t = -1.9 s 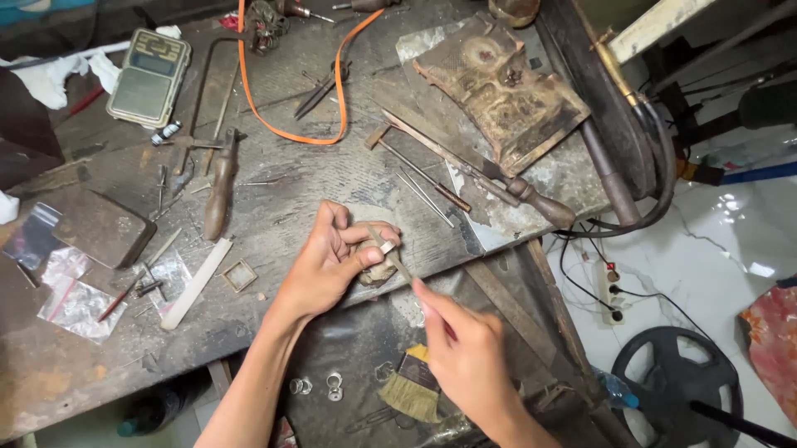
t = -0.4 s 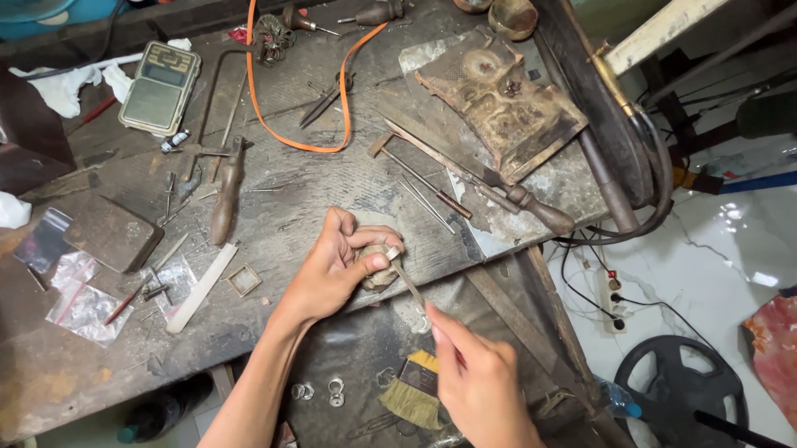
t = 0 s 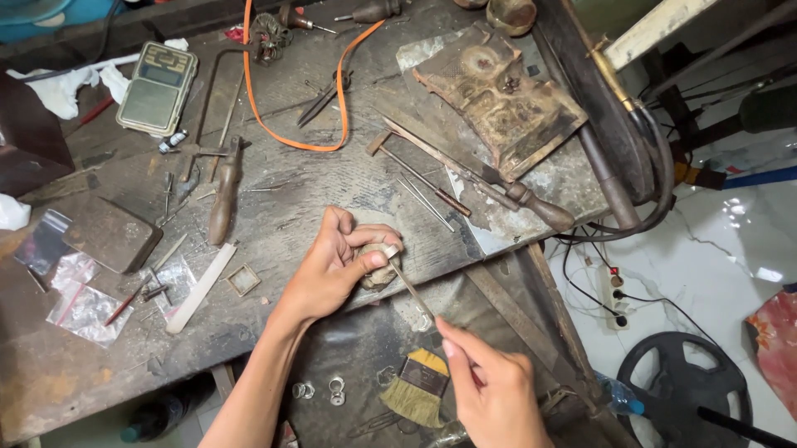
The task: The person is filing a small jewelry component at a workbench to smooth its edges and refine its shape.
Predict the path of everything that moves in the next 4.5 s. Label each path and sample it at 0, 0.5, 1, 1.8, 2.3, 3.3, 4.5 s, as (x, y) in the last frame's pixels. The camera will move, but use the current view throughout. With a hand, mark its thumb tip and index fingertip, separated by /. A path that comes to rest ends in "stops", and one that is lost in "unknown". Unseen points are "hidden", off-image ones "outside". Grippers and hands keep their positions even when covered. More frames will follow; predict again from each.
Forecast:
thin metal file with red handle: (422, 305) (420, 299) (416, 292) (405, 270) (410, 280) (422, 297) (427, 297)
right hand: (447, 350)/(436, 320) (445, 339)/(432, 315) (439, 333)/(426, 306) (424, 310)/(415, 285) (429, 321)/(422, 297) (443, 339)/(436, 312) (453, 341)/(440, 316)

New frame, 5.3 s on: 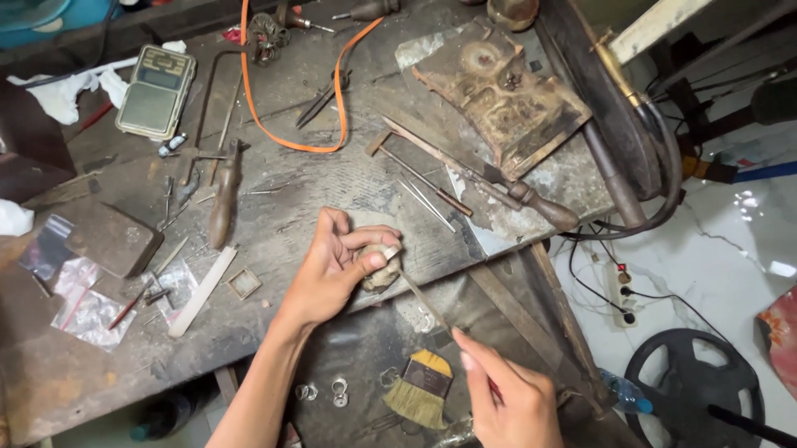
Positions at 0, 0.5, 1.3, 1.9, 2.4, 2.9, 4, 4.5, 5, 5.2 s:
small silver ring: (391, 251) (390, 253) (391, 253) (389, 252) (380, 239) (382, 236) (391, 251) stops
thin metal file with red handle: (436, 316) (408, 275) (399, 271) (417, 287) (437, 296) (432, 297) (382, 247) (382, 247) (383, 246) (418, 296)
left hand: (381, 254)/(344, 242) (380, 253)/(347, 242) (380, 253)/(345, 246) (379, 253)/(347, 241) (371, 239)/(382, 229) (374, 242)/(387, 226) (383, 256)/(354, 229) (382, 257)/(357, 237) stops
right hand: (468, 360)/(457, 333) (428, 317)/(421, 290) (420, 310)/(412, 281) (441, 327)/(430, 300) (468, 339)/(458, 314) (460, 339)/(449, 313) (409, 288)/(399, 262) (408, 284)/(397, 261) (411, 287)/(400, 262) (445, 337)/(432, 310)

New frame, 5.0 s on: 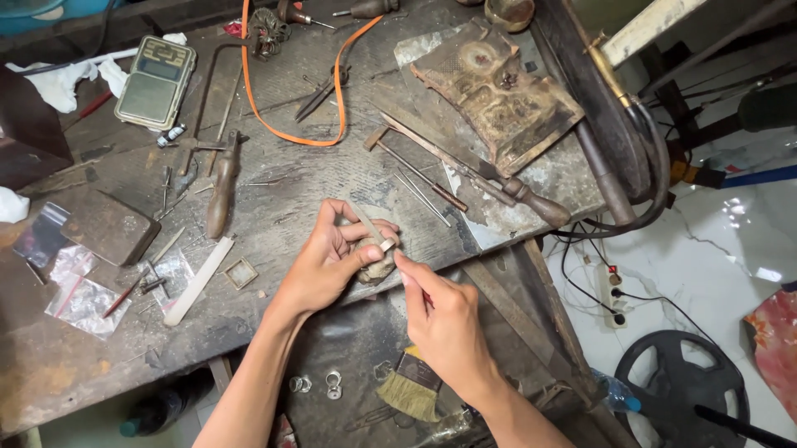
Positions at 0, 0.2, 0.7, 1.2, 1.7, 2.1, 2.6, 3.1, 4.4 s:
thin metal file with red handle: (380, 239) (414, 288) (410, 285) (408, 284) (406, 280) (378, 241) (378, 242) (378, 241) (391, 257)
right hand: (407, 279)/(397, 255) (440, 328)/(428, 303) (433, 324)/(424, 296) (432, 321)/(423, 297) (432, 319)/(417, 294) (401, 283)/(390, 259) (401, 282)/(391, 258) (402, 278)/(393, 254) (413, 294)/(402, 267)

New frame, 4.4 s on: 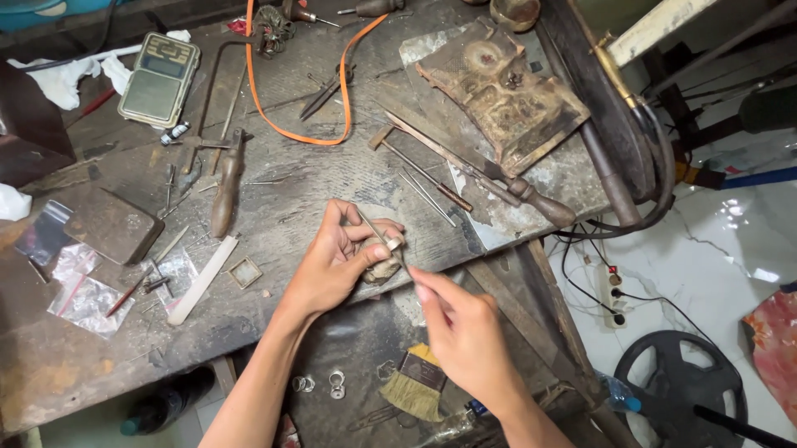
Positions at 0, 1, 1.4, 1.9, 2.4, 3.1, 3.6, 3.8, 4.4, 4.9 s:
thin metal file with red handle: (398, 258) (400, 255) (419, 283) (430, 295) (430, 294) (404, 255) (407, 257) (403, 260) (422, 290) (419, 286)
right hand: (420, 295)/(409, 268) (417, 288)/(409, 263) (442, 322)/(433, 298) (455, 337)/(446, 308) (455, 336)/(444, 309) (423, 294)/(415, 267) (426, 299)/(418, 272) (422, 300)/(414, 274) (446, 332)/(433, 308) (442, 332)/(431, 302)

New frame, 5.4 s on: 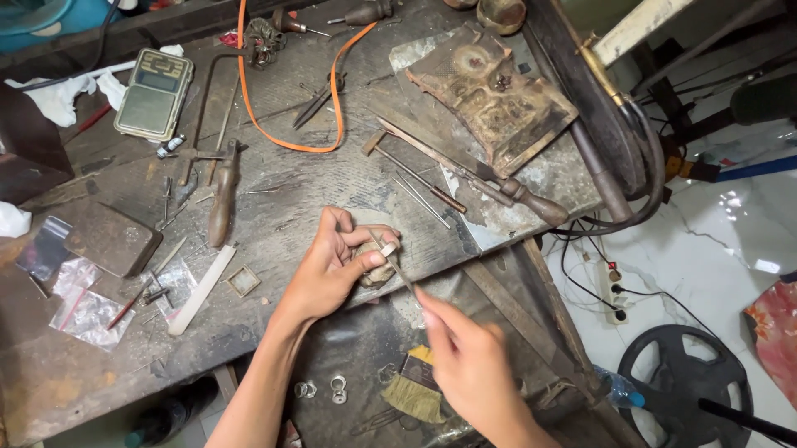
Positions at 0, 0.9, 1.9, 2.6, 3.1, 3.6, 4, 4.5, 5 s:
thin metal file with red handle: (403, 277) (423, 297) (416, 295) (410, 273) (415, 277) (417, 278) (387, 242) (410, 267) (414, 276)
right hand: (428, 322)/(417, 290) (450, 339)/(437, 312) (444, 334)/(428, 306) (435, 311)/(422, 289) (435, 317)/(427, 292) (442, 319)/(435, 292) (417, 277)/(400, 261) (430, 304)/(422, 281) (435, 316)/(427, 291)

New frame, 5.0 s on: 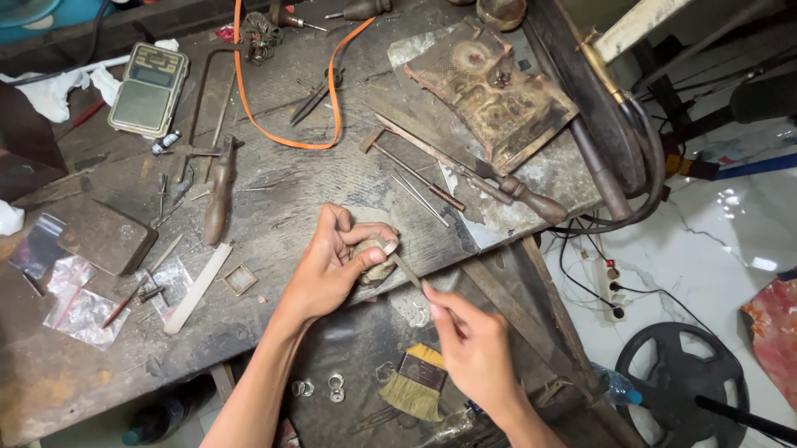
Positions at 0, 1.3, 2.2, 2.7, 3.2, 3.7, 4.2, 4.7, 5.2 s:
thin metal file with red handle: (410, 274) (393, 255) (420, 285) (424, 296) (427, 297) (399, 262) (392, 250) (386, 242) (390, 248)
right hand: (432, 315)/(423, 289) (414, 296)/(403, 266) (446, 323)/(435, 300) (452, 337)/(441, 310) (457, 332)/(442, 310) (426, 297)/(411, 275) (415, 289)/(403, 261) (411, 281)/(404, 255) (412, 279)/(400, 257)

